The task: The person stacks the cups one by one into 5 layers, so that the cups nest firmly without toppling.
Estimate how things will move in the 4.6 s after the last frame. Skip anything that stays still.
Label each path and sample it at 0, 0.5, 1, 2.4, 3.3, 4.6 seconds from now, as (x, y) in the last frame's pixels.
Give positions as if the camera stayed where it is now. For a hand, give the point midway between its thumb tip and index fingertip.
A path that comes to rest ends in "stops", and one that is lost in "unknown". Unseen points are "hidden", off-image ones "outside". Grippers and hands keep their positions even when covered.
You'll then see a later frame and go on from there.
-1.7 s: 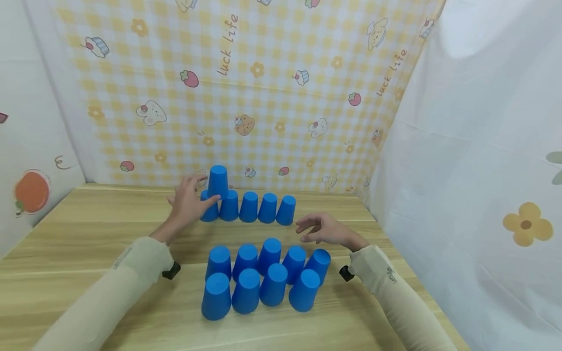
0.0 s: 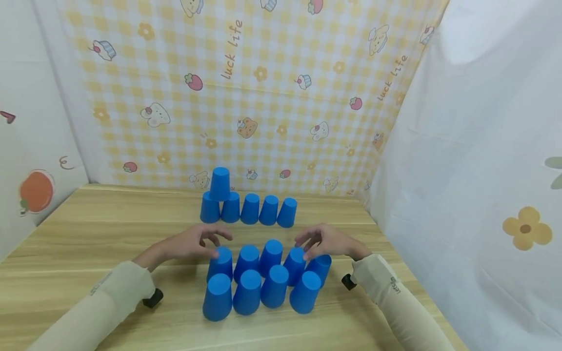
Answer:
blue plastic cup: (221, 263) (222, 264) (222, 262) (228, 239) (236, 221) (237, 200)
blue plastic cup: (295, 264) (295, 265) (295, 265) (295, 257) (295, 248) (285, 225)
left hand: (221, 246) (219, 256) (218, 261) (224, 230) (231, 213) (233, 192)
right hand: (295, 251) (297, 255) (296, 258) (297, 249) (298, 236) (287, 214)

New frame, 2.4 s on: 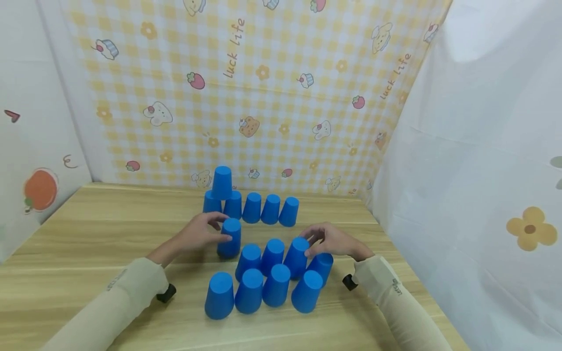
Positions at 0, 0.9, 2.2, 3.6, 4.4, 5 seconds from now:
blue plastic cup: (230, 238) (238, 221) (239, 199) (242, 190) (242, 187) (243, 184)
blue plastic cup: (297, 256) (297, 247) (287, 225) stops
left hand: (226, 229) (233, 212) (235, 191) (239, 182) (237, 182) (238, 187)
right hand: (299, 248) (299, 236) (288, 214) (284, 211) stops

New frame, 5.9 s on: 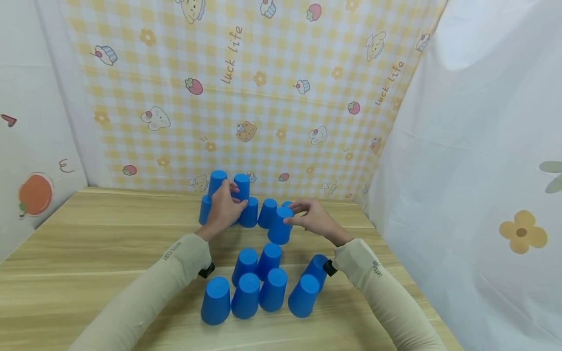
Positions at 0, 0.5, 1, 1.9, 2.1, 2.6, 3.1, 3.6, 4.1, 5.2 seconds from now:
blue plastic cup: (281, 226) (281, 226) (280, 226) (278, 220) (275, 218) (272, 209) (269, 200) (268, 195) (264, 191) (260, 190)
left hand: (239, 193) (246, 198) (245, 198) (238, 205) (234, 207) (222, 210) (218, 211) (221, 213) (231, 221) (248, 251)
right hand: (281, 215) (281, 216) (280, 215) (278, 209) (276, 207) (273, 198) (269, 189) (268, 184) (264, 182) (260, 180)

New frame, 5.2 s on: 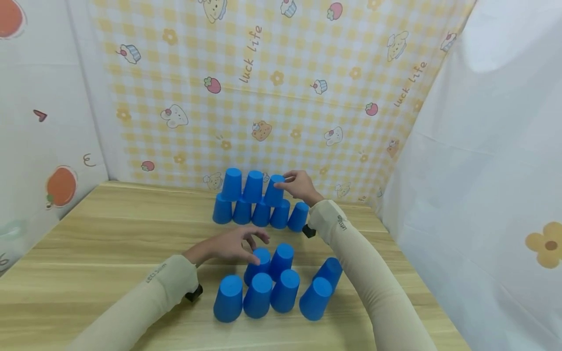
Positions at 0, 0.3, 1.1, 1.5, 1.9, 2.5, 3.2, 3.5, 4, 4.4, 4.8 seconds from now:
blue plastic cup: (259, 263) (259, 264) (258, 262) (258, 261) (257, 260) (256, 257) (255, 253) stops
right hand: (275, 180) (274, 180) (274, 180) (276, 183) (279, 186) (285, 200) (286, 222) (284, 232) (282, 247) (280, 251) (281, 252)

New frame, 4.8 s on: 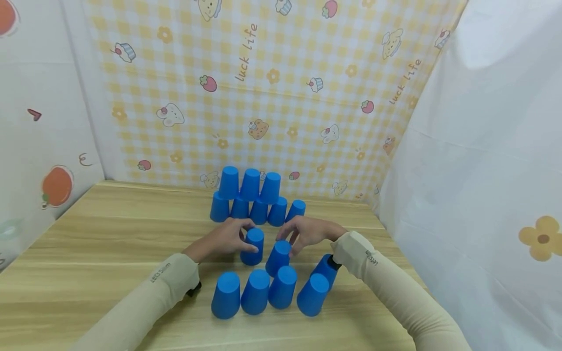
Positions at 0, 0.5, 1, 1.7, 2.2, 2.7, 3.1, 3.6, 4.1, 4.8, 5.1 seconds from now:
blue plastic cup: (279, 256) (281, 253) (283, 242) (290, 223) (294, 209) (293, 200) (294, 192) stops
right hand: (278, 249) (279, 243) (283, 232) (289, 212) (294, 197) (296, 188) (296, 181) stops

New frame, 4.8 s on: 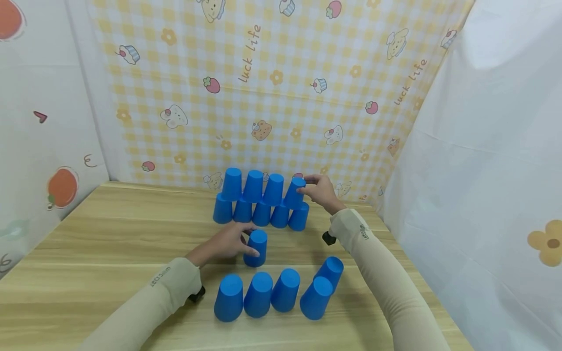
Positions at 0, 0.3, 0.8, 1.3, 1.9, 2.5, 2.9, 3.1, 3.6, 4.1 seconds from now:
blue plastic cup: (256, 249) (256, 249) (253, 244) (252, 231) (248, 210) (248, 194) (246, 175) (245, 169) (243, 162) (244, 158)
left hand: (257, 244) (257, 245) (251, 239) (248, 225) (243, 206) (242, 187) (240, 166) (239, 161) (238, 155) (239, 152)
right hand: (297, 183) (297, 183) (299, 183) (304, 186) (297, 199) (286, 226) (282, 242) (279, 248) (279, 266) (282, 273)

